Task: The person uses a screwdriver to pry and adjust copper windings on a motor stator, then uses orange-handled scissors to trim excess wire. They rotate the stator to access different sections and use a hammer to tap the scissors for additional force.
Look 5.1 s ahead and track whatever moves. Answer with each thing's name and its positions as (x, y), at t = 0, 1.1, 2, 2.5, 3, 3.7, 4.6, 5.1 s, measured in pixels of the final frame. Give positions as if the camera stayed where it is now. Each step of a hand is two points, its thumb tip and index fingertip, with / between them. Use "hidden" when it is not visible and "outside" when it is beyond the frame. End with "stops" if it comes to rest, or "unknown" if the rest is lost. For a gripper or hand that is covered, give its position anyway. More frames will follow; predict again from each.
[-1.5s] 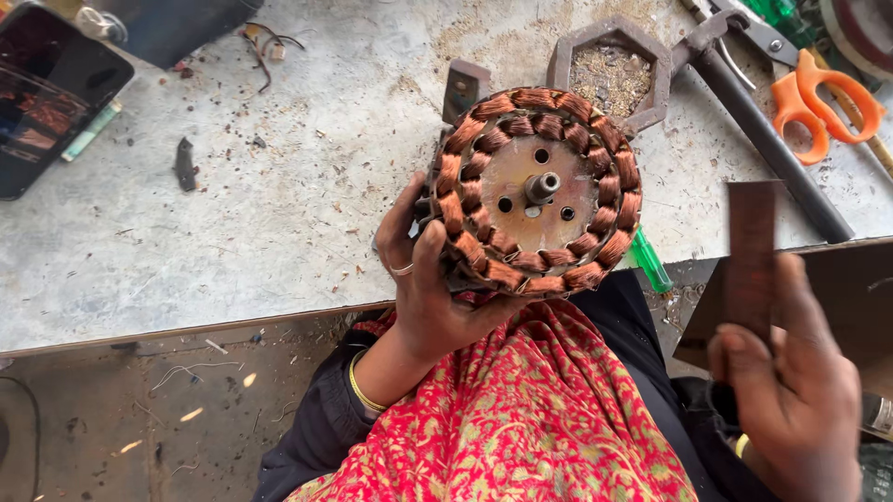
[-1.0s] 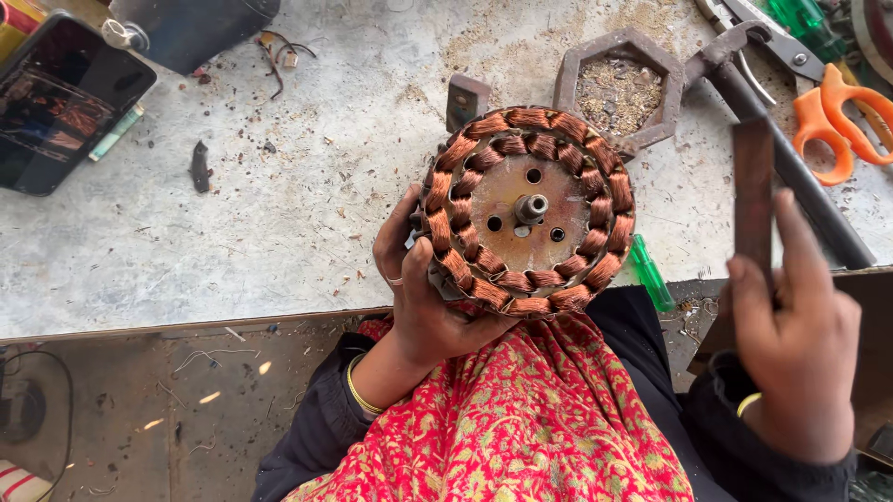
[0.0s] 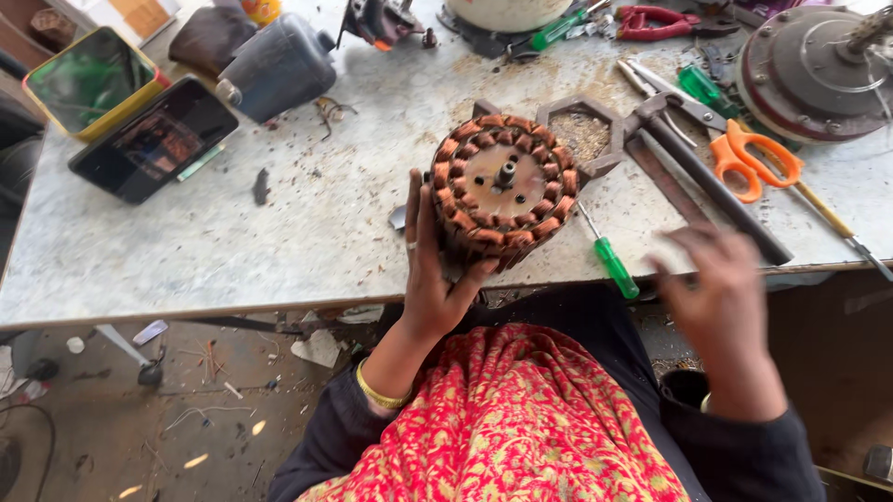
orange-handled scissors: (720, 128) (766, 258) (664, 385) (665, 358) (671, 354) (694, 369) (695, 355) (714, 355)
ribbed dark metal motor housing: (488, 243) (482, 253) (479, 256) (483, 261) (478, 257) (468, 248) stops
left hand: (491, 257)/(422, 187) (513, 271)/(420, 197) (515, 280)/(420, 190) (510, 273)/(429, 159) (516, 273)/(443, 161) stops
right hand: (657, 261)/(668, 241) (764, 330)/(751, 311) (746, 435)/(686, 417) (697, 456)/(726, 404) (698, 448)/(701, 396) (709, 480)/(730, 401) (727, 475)/(748, 416) (752, 477)/(761, 408)

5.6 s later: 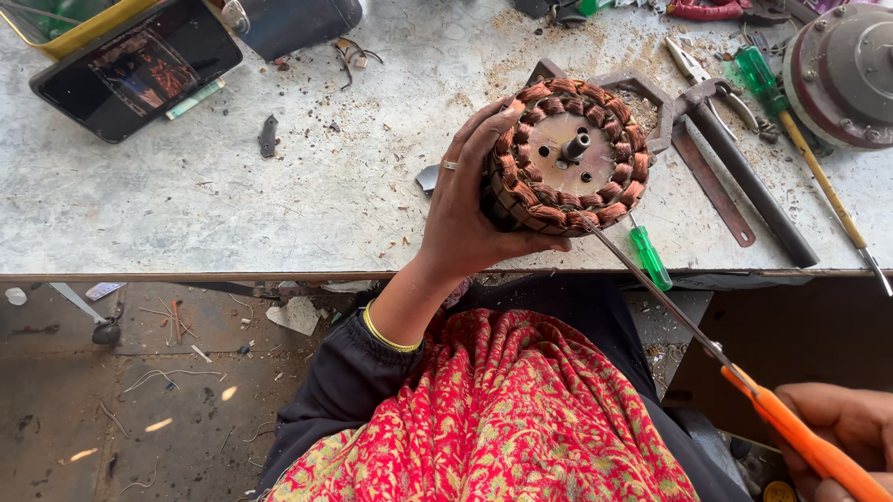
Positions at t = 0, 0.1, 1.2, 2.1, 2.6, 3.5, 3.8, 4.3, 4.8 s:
copper-wound motor stator: (571, 156) (570, 156) (575, 162) (577, 172) (571, 171) (568, 166) (561, 170) (558, 175) (557, 179)
orange-handled scissors: (728, 367) (725, 370) (707, 353) (685, 364) (647, 334) (663, 363) (669, 369) (750, 422) (758, 323)
ribbed dark metal motor housing: (523, 216) (522, 216) (544, 233) (544, 245) (539, 250) (544, 256) (539, 262) stops
left hand: (568, 251)/(507, 116) (566, 252)/(507, 115) (565, 252)/(510, 130) (564, 255)/(519, 132) (562, 256)/(513, 134) (547, 253)/(497, 126) (548, 255)/(493, 130) (554, 259)/(487, 149) (582, 269)/(583, 222)
right hand: (794, 467)/(765, 419) (798, 470)/(762, 423) (795, 409)/(725, 403) (738, 375)/(656, 397) (727, 348)/(648, 365) (772, 403)/(656, 405) (725, 432)/(681, 407) (726, 451)/(738, 427) (752, 376)/(756, 360)

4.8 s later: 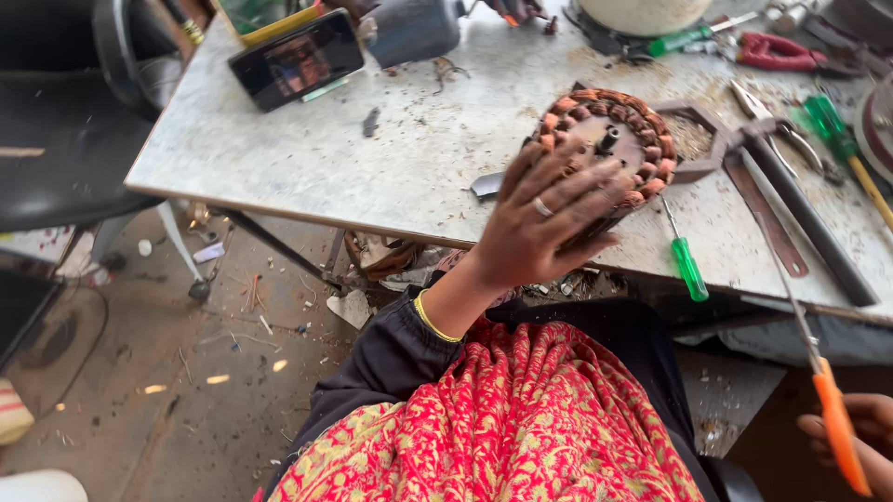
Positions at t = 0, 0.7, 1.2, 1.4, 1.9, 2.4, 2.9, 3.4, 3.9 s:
copper-wound motor stator: (603, 151) (613, 150) (608, 148) (610, 152) (601, 134) (653, 87) (614, 137) (625, 141) (612, 149)
orange-handled scissors: (818, 363) (785, 251) (799, 253) (803, 253) (833, 255) (847, 260) stops
ribbed dark metal motor housing: (572, 216) (614, 220) stops
left hand: (617, 239)/(620, 186) (636, 225)/(631, 193) (638, 231)/(629, 199) (636, 228)/(614, 150) (625, 214)/(636, 55) (652, 167)/outside (543, 141)/(607, 110) (571, 217)/(544, 58) (604, 228)/(577, 88)
right hand: (806, 419)/(814, 405) (768, 289)/(809, 287) (777, 293)/(823, 280) (790, 295)/(838, 279) (804, 304)/(855, 275) (726, 313)/(753, 274) (724, 150)/(724, 121) (640, 98)/(639, 90) (663, 126)/(687, 91)

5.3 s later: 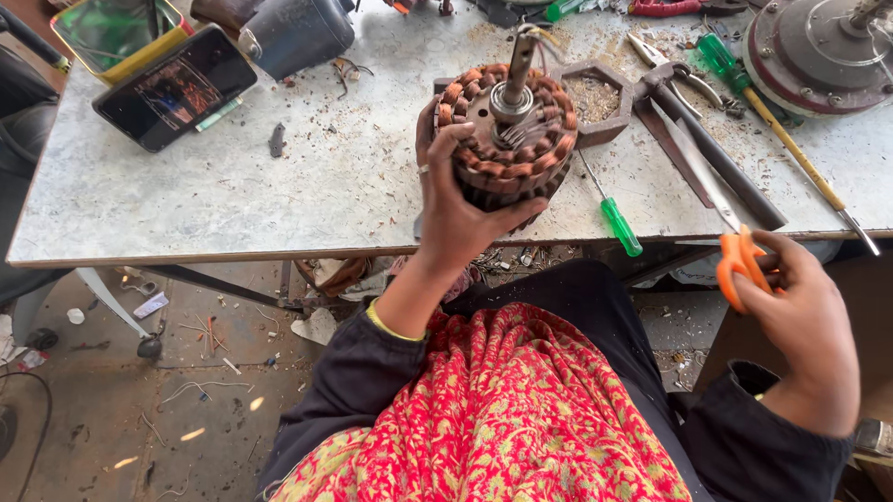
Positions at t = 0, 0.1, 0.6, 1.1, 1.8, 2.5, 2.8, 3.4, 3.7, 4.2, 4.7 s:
orange-handled scissors: (734, 226) (752, 229) (644, 308) (615, 338) (660, 304) (671, 273) (668, 258) (665, 254) (745, 313) (661, 320) (654, 320)
ribbed dark metal motor housing: (511, 192) (511, 190) (503, 195) (495, 199) (490, 189) (490, 190) (487, 192) (486, 192) (491, 190) (498, 200) (504, 199)
left hand: (545, 211)/(469, 132) (555, 206)/(474, 134) (543, 206)/(467, 133) (542, 208)/(468, 145) (508, 206)/(455, 119) (499, 204)/(454, 110) (497, 207)/(453, 113) (497, 209)/(453, 116) (505, 211)/(455, 120) (538, 208)/(471, 140) (534, 214)/(474, 143)
right hand: (734, 270)/(756, 230) (742, 285)/(763, 236) (730, 362)/(645, 311) (705, 388)/(627, 331) (695, 377)/(694, 288) (707, 346)/(695, 252) (697, 340)/(688, 240) (717, 333)/(701, 240) (775, 423)/(740, 307) (759, 371)/(676, 348) (772, 363)/(661, 350)

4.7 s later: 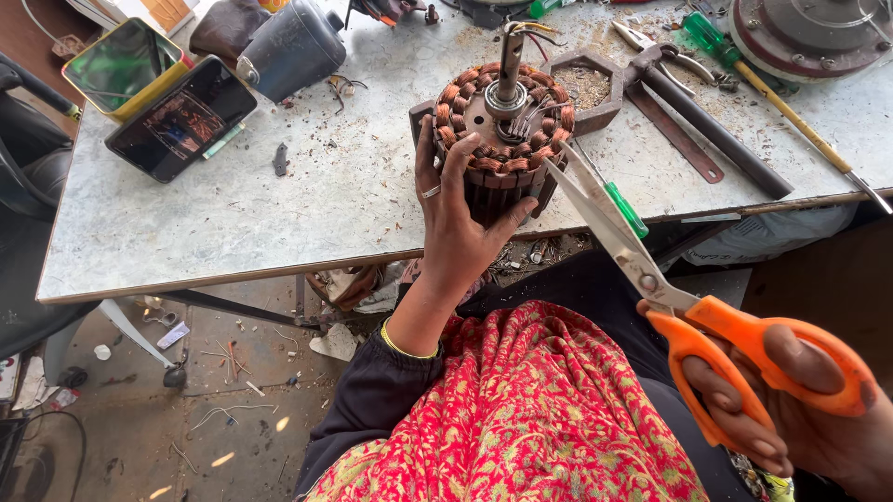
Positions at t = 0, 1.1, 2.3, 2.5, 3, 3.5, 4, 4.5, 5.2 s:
copper-wound motor stator: (504, 121) (502, 120) (507, 120) (504, 123) (514, 115) (513, 125) (519, 134) (514, 130) (523, 128)
orange-handled scissors: (666, 296) (650, 289) (530, 293) (515, 294) (468, 283) (486, 293) (461, 299) (431, 284) (423, 286)
left hand: (536, 203)/(470, 139) (534, 204)/(473, 141) (544, 408)/(569, 405) (513, 400)/(536, 388) (456, 389)/(457, 361) (483, 408)/(487, 382) (434, 417)/(423, 382) (349, 382)/(355, 344) (363, 384)/(356, 330)
right hand: (787, 324)/(676, 326) (769, 323)/(663, 324) (596, 191)/(608, 110) (553, 170)/(540, 118) (545, 172)/(551, 126) (533, 188)/(542, 127) (543, 194)/(551, 146) (529, 158)/(552, 145) (543, 178)/(545, 142)

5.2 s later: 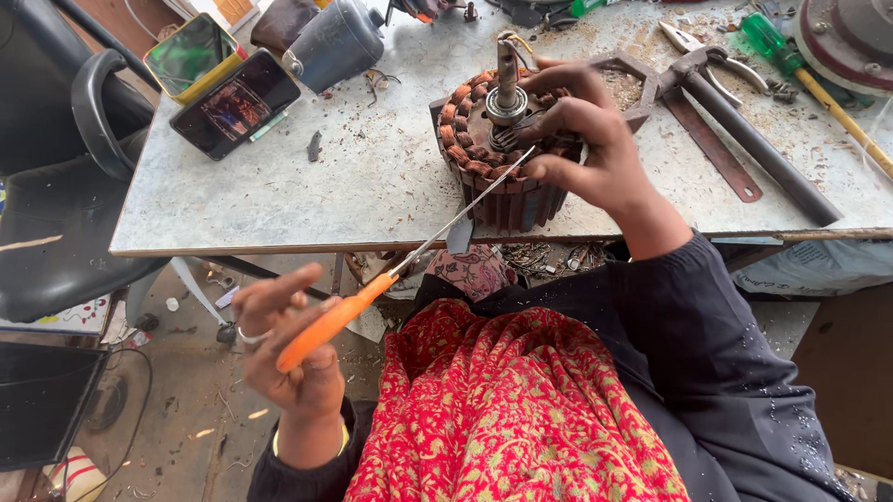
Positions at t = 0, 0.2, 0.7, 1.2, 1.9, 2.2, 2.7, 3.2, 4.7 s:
copper-wound motor stator: (508, 128) (504, 129) (502, 127) (501, 132) (500, 119) (497, 123) (499, 119) (495, 119) (489, 114)
orange-handled scissors: (395, 272) (383, 266) (372, 246) (419, 291) (383, 258) (438, 285) (410, 274) (375, 243) (386, 258)
left hand: (322, 354)/(331, 306) (296, 331)/(301, 298) (263, 298)/(289, 268) (386, 368)/(369, 368) (340, 293)/(327, 298) (429, 368)/(435, 382) (386, 361)/(375, 340) (265, 281)/(283, 258) (224, 376)/(303, 333)
right hand: (525, 179)/(536, 143) (528, 160)/(534, 141) (534, 116)/(524, 131) (542, 114)/(523, 136) (536, 119)/(526, 124) (531, 116)/(523, 126) (531, 116)/(524, 120) (524, 122)/(518, 124) (522, 113)/(517, 119)

